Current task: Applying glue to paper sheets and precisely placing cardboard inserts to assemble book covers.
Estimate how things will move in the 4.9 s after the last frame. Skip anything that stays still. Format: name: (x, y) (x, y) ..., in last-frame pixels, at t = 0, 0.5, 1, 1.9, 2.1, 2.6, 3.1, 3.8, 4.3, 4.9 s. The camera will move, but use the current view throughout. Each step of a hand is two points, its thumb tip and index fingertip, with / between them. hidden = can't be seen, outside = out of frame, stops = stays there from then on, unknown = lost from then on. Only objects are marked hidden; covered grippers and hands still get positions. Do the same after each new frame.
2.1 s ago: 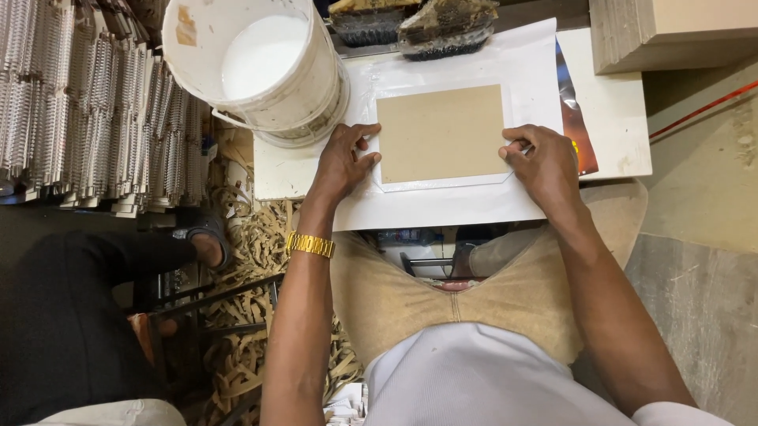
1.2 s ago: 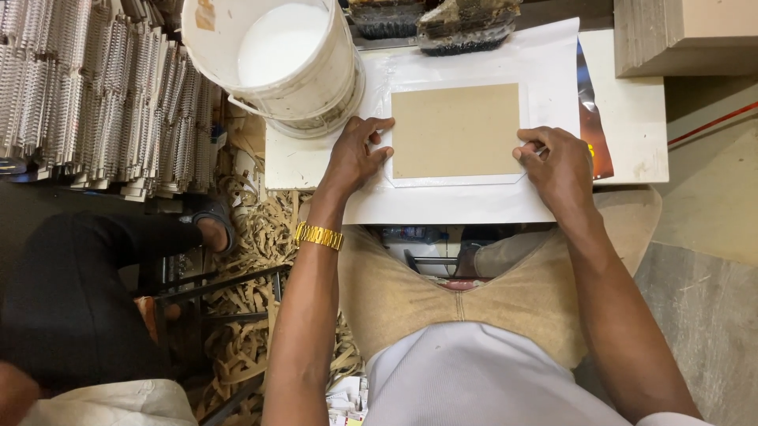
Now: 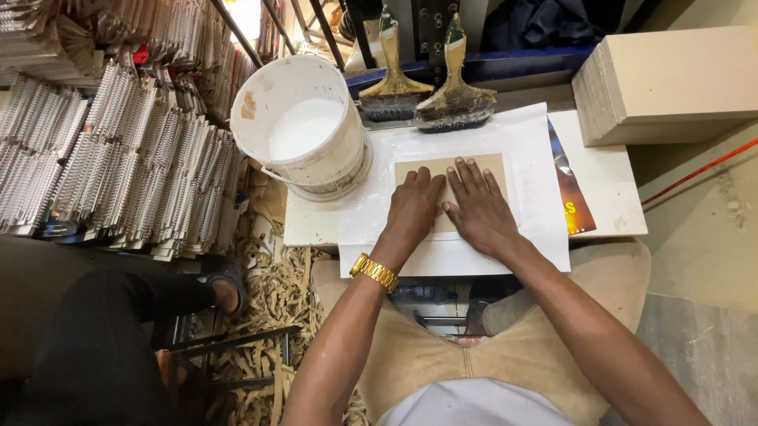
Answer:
cardboard panel with blue printed cover sheet: (449, 192) (448, 190) (453, 184) (447, 191) (446, 193) (448, 197) (447, 196) (649, 131) (449, 254) outside
left hand: (437, 210)/(437, 188) (438, 209)/(443, 182) (433, 209)/(439, 193) (422, 236)/(426, 209) (424, 235)/(428, 214) (431, 266)/(441, 259) (435, 265)/(440, 254) (435, 260)/(438, 246) (394, 294)/(383, 288) (16, 263)/outside
right hand: (443, 201)/(449, 175) (439, 204)/(447, 176) (434, 243)/(436, 209) (436, 239)/(436, 219) (440, 238)/(438, 224) (439, 238)/(439, 232) (439, 233)/(441, 230) (683, 173)/(679, 183) (574, 243)/(554, 238) (579, 246)/(565, 246)

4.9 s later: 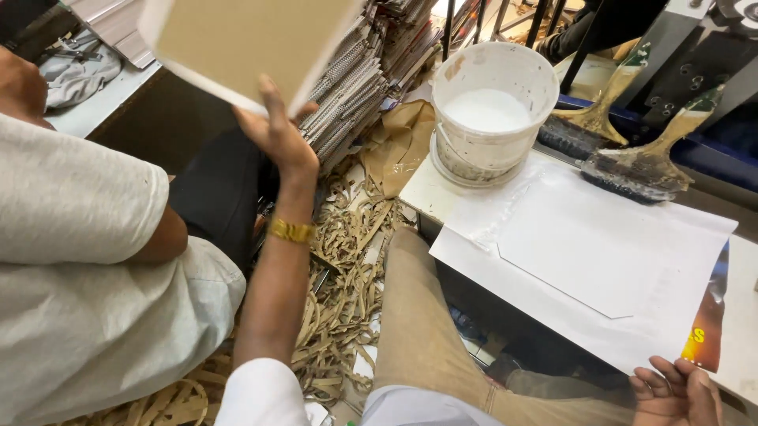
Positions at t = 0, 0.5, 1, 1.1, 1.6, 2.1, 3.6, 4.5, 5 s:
cardboard panel with blue printed cover sheet: (251, 41) outside hidden hidden hidden hidden hidden hidden hidden
wide glue brush with wooden handle: (646, 160) (646, 160) (646, 160) (646, 160) (646, 158) (692, 50) (572, 102) (607, 186) (597, 205)
left hand: (266, 83)/(233, 81) outside (316, 108)/(314, 100) (406, 164)/(404, 155) (500, 200)/(504, 203) (503, 205)/(502, 209) (505, 204)/(501, 213) (513, 222)/(508, 206) (515, 222)/(506, 212)
right hand: (696, 373)/(676, 365) (699, 389)/(679, 380) (689, 341)/(667, 333) (687, 299)/(666, 291) (635, 167)/(669, 152) (681, 52)/(703, 35) (569, 85)/(587, 83) (593, 185)/(607, 169) (598, 193)/(618, 188)

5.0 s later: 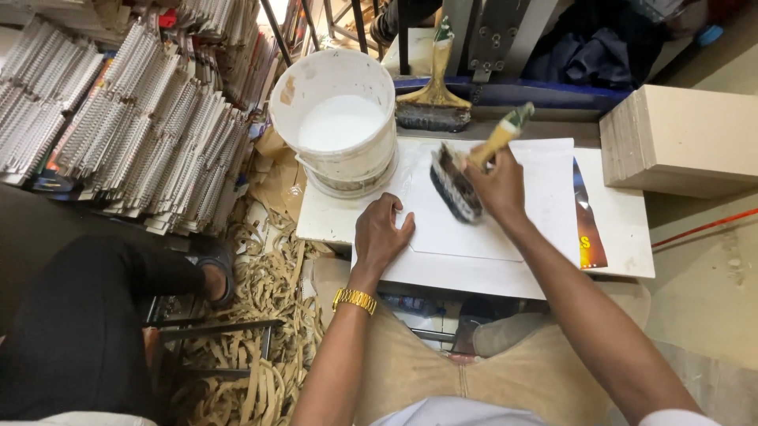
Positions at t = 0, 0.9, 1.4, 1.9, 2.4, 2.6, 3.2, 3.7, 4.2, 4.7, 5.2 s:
wide glue brush with wooden handle: (470, 169) (559, 209) (480, 240) (437, 227) (458, 210) (451, 156) (569, 166) (588, 213) (513, 292) (455, 262) (446, 196)
left hand: (411, 217)/(398, 211) (412, 218)/(404, 214) (407, 212)/(401, 210) (375, 195)/(388, 203) (374, 194)/(386, 209) (374, 194)/(385, 211) (383, 196)/(384, 215) (384, 196)/(385, 218) (383, 197)/(384, 219) (377, 194)/(384, 213) (369, 192)/(380, 209)
right hand: (465, 162)/(478, 150) (548, 221)/(557, 216) (472, 250)/(463, 238) (440, 233)/(429, 223) (446, 214)/(452, 192) (438, 159)/(448, 144) (565, 161)/(581, 153) (576, 210)/(594, 203) (504, 298)/(494, 290) (444, 276)/(434, 263) (436, 199)/(441, 181)

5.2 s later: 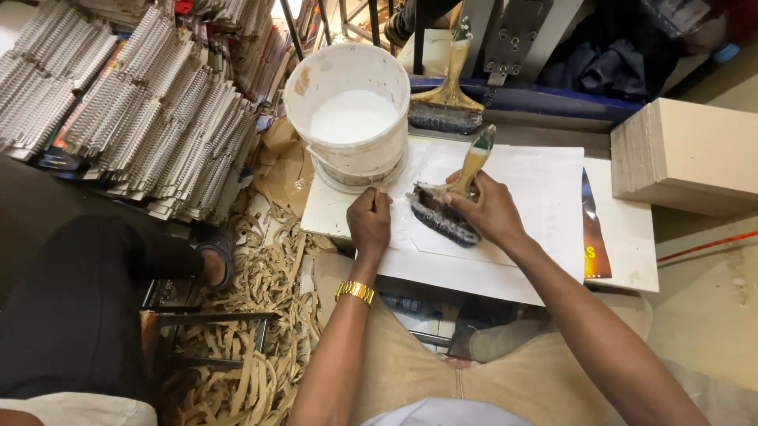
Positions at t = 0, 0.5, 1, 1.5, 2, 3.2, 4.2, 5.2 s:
wide glue brush with wooden handle: (456, 198) (493, 169) (557, 179) (578, 245) (504, 312) (503, 126) stops
plain tan cardboard panel: (713, 144) (713, 144) (713, 144) (713, 144) (713, 144) (728, 147) (598, 220) (489, 217)
left hand: (379, 188)/(388, 206) (384, 192)/(385, 210) (387, 192)/(389, 212) (389, 194)/(389, 213) (387, 194)/(389, 212) (388, 192)/(391, 212) (446, 258)/(458, 242) (419, 228)/(423, 203)
right hand: (446, 200)/(452, 182) (489, 165)/(503, 155) (558, 175)/(573, 169) (571, 239)/(589, 235) (511, 309)/(500, 302) (657, 155)/(702, 165) (716, 252)/(704, 235) (541, 233)/(554, 224)

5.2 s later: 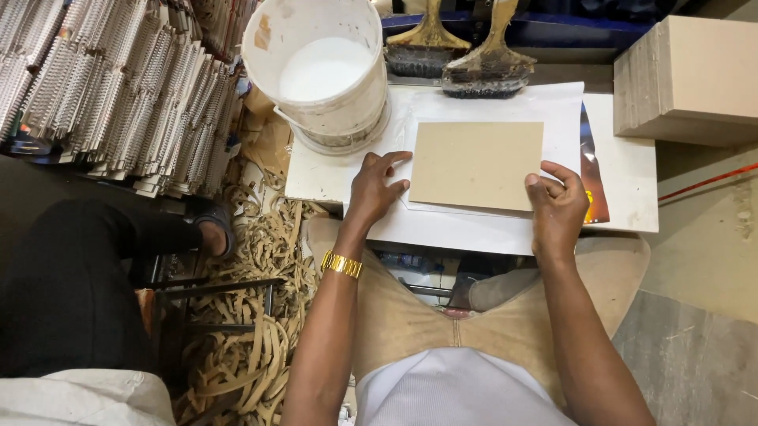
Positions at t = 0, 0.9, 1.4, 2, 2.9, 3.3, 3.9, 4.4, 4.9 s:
right hand: (533, 178)/(547, 166) (531, 177)/(537, 163) (526, 187)/(528, 169) stops

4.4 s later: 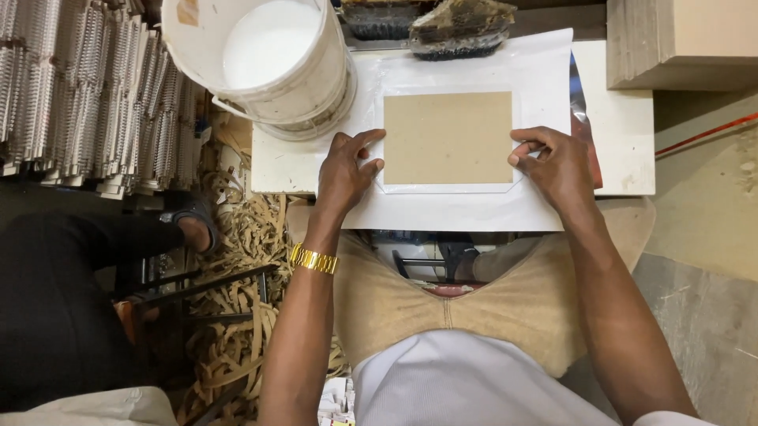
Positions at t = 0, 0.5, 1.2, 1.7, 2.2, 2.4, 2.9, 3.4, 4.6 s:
left hand: (379, 163)/(381, 135) (379, 163)/(381, 135) (380, 163)/(381, 137) (378, 165)/(381, 140) (423, 161)/(431, 143) (427, 160)/(432, 133) (426, 138)/(430, 125) (428, 180)/(433, 168) (429, 222)/(440, 210)
right hand: (513, 160)/(514, 136) (514, 159)/(513, 134) (515, 159)/(511, 136) (514, 160)/(512, 141) (435, 158)/(439, 124) (435, 158)/(436, 124) (434, 198)/(431, 167) (436, 193)/(434, 174) (428, 188)/(433, 182)

